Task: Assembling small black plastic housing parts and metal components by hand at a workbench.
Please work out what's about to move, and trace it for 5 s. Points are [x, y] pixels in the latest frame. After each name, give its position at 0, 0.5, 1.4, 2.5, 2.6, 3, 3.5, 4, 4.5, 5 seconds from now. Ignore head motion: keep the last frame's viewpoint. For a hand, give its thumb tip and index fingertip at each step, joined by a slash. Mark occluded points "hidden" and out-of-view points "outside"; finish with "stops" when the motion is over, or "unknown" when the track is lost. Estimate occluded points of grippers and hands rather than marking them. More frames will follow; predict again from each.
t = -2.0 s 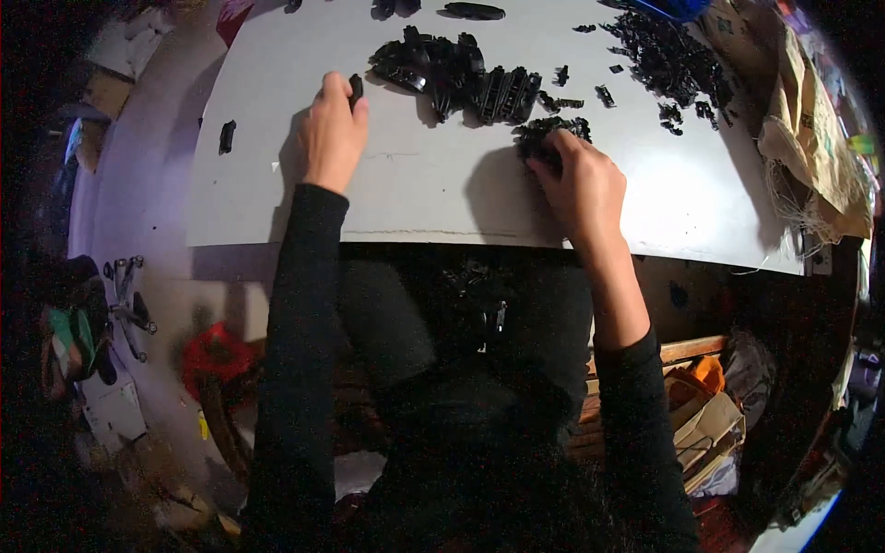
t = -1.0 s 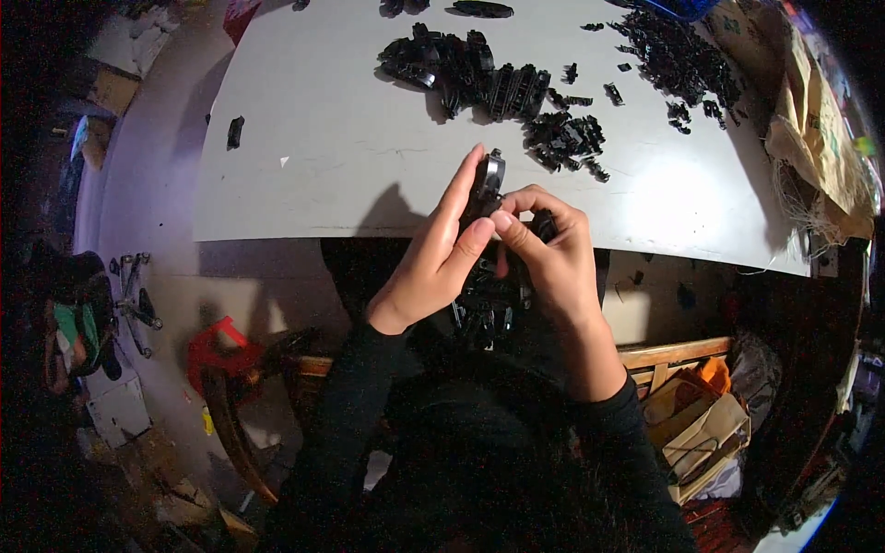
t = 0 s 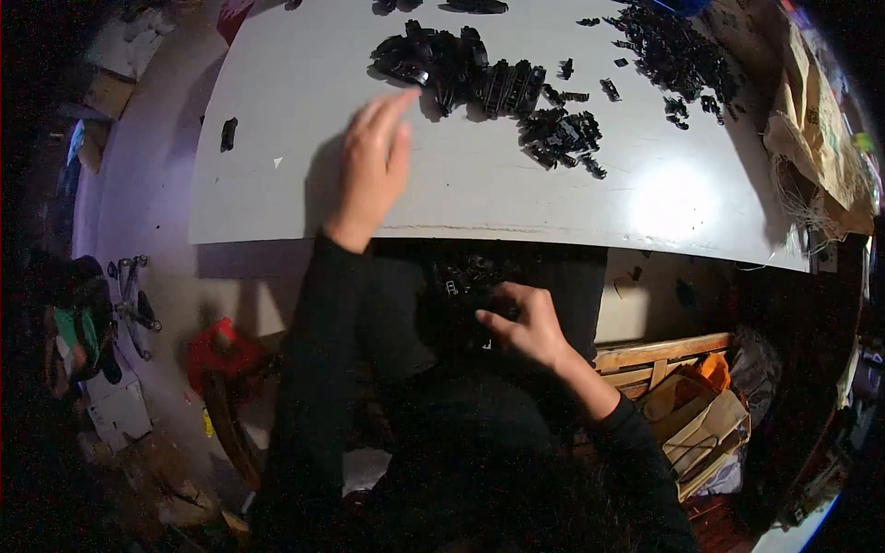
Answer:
black oblong plastic housing: [401, 72] [424, 136] [531, 215] hidden hidden hidden hidden hidden hidden hidden
black oblong plastic housing: hidden hidden hidden [493, 179] [499, 184] [604, 222] hidden hidden hidden hidden
black oblong plastic housing: hidden hidden hidden hidden hidden hidden [464, 119] [507, 186] [522, 196] [524, 262]
small black clip insert: hidden hidden [593, 168] [593, 168] [593, 168] [593, 168] [594, 170] [563, 221] [525, 225] hidden
left hand: [413, 131]/[418, 99] [420, 148]/[416, 125] [506, 229]/[516, 185] [479, 191]/[484, 147] [493, 207]/[493, 155] [523, 169]/[534, 131] [472, 127]/[459, 112] [503, 199]/[516, 177] [515, 224]/[510, 164] [512, 279]/[537, 228]
right hand: [481, 318]/[494, 303] [558, 163]/[562, 151] [535, 215]/[539, 216] [501, 209]/[507, 206] [502, 204]/[508, 203] [607, 183]/[597, 193] [591, 184]/[601, 170] [561, 229]/[566, 228] [529, 242]/[525, 233] [518, 267]/[521, 257]

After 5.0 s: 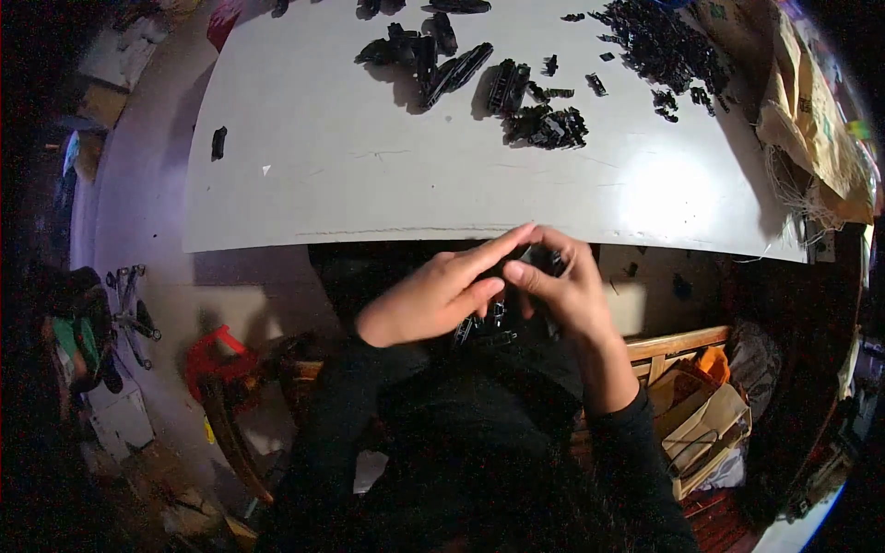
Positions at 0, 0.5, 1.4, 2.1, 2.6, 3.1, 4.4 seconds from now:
black oblong plastic housing: [514, 90] [510, 82] [529, 173] [556, 201] hidden hidden hidden
black oblong plastic housing: hidden hidden [526, 83] [526, 83] [526, 71] [551, 128] hidden
small black clip insert: hidden hidden [588, 121] [588, 121] [584, 120] [568, 175] hidden
left hand: [502, 278]/[527, 224] [504, 90]/[505, 77] [526, 197]/[523, 147] [541, 227]/[550, 165] [518, 71]/[500, 68] [532, 144]/[540, 129] [430, 104]/[415, 90]
right hand: [508, 266]/[512, 255] [591, 146]/[592, 140] [535, 201]/[536, 205] [552, 197]/[554, 189] [585, 124]/[593, 127] [566, 181]/[568, 182] [581, 97]/[575, 84]

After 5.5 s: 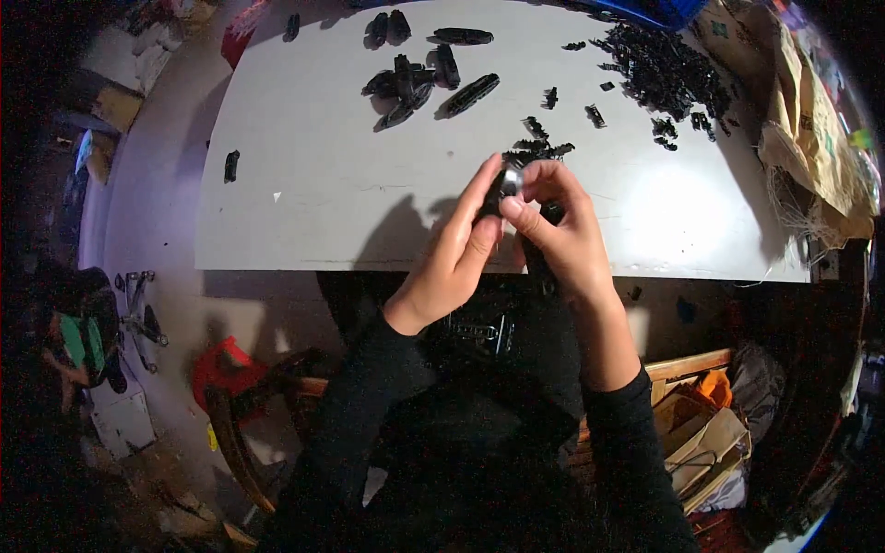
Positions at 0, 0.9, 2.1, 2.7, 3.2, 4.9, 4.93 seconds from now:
black oblong plastic housing: [469, 95] [486, 129] [523, 204] hidden hidden hidden hidden
black oblong plastic housing: [396, 115] [396, 115] [396, 115] [401, 102] [452, 137] hidden hidden
black oblong plastic housing: [447, 66] [447, 66] [447, 66] [447, 66] [447, 66] [442, 49] [441, 48]
left hand: [495, 217]/[494, 161] [468, 139]/[466, 109] [520, 231]/[520, 168] [420, 117]/[406, 92] [448, 153]/[440, 129] [450, 82]/[463, 55] [451, 81]/[464, 58]
right hand: [506, 200]/[513, 204] [579, 154]/[573, 143] [534, 213]/[536, 199] [617, 121]/[612, 109] [595, 125]/[600, 132] [571, 101]/[571, 93] [563, 103]/[563, 90]

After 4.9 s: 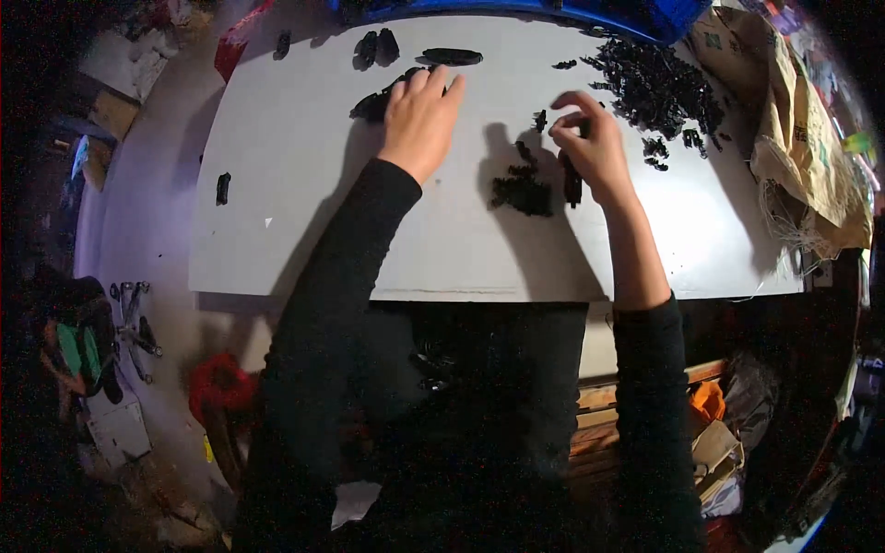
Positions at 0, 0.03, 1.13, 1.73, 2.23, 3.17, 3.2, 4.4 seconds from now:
black oblong plastic housing: [433, 75] [432, 72] [523, 214] [479, 349] hidden hidden hidden hidden
black oblong plastic housing: hidden hidden [388, 131] [384, 135] [406, 182] [445, 225] [448, 226] hidden
black oblong plastic housing: hidden hidden [405, 84] [405, 84] [405, 84] [405, 84] [405, 84] [464, 151]
small black clip insert: [539, 122] [539, 122] [534, 225] hidden hidden hidden hidden hidden
left hand: [442, 105]/[455, 77] [443, 104]/[457, 80] [511, 242]/[509, 181] [407, 144]/[399, 121] [414, 196]/[401, 160] [451, 243]/[448, 195] [453, 243]/[450, 195] [435, 148]/[452, 149]
right hand: [563, 124]/[563, 116] [556, 125]/[555, 112] [524, 227]/[528, 232] [472, 353]/[478, 336] [557, 204]/[551, 186] [463, 240]/[465, 244] [465, 239]/[468, 241] [519, 202]/[521, 200]

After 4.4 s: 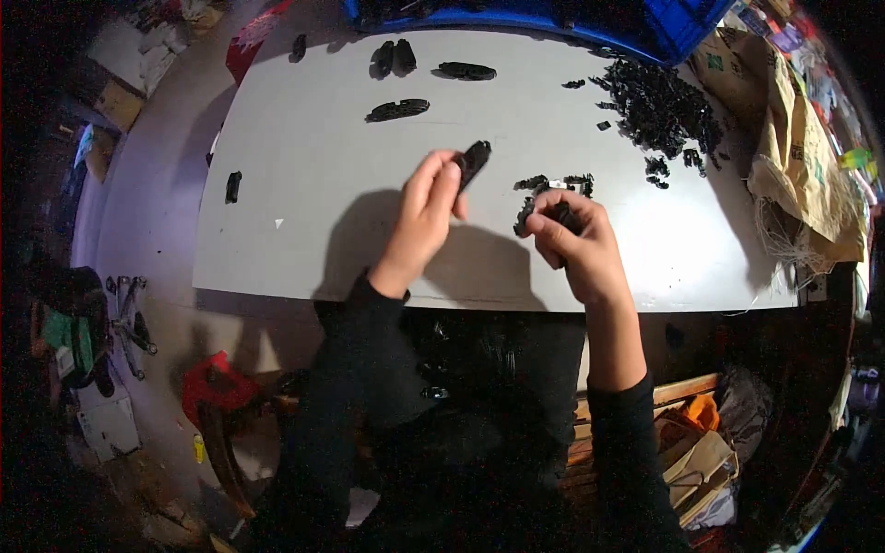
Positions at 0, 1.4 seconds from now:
left hand: [440, 160]/[456, 162] [384, 124]/[382, 108]
right hand: [522, 217]/[524, 215] [569, 186]/[564, 168]

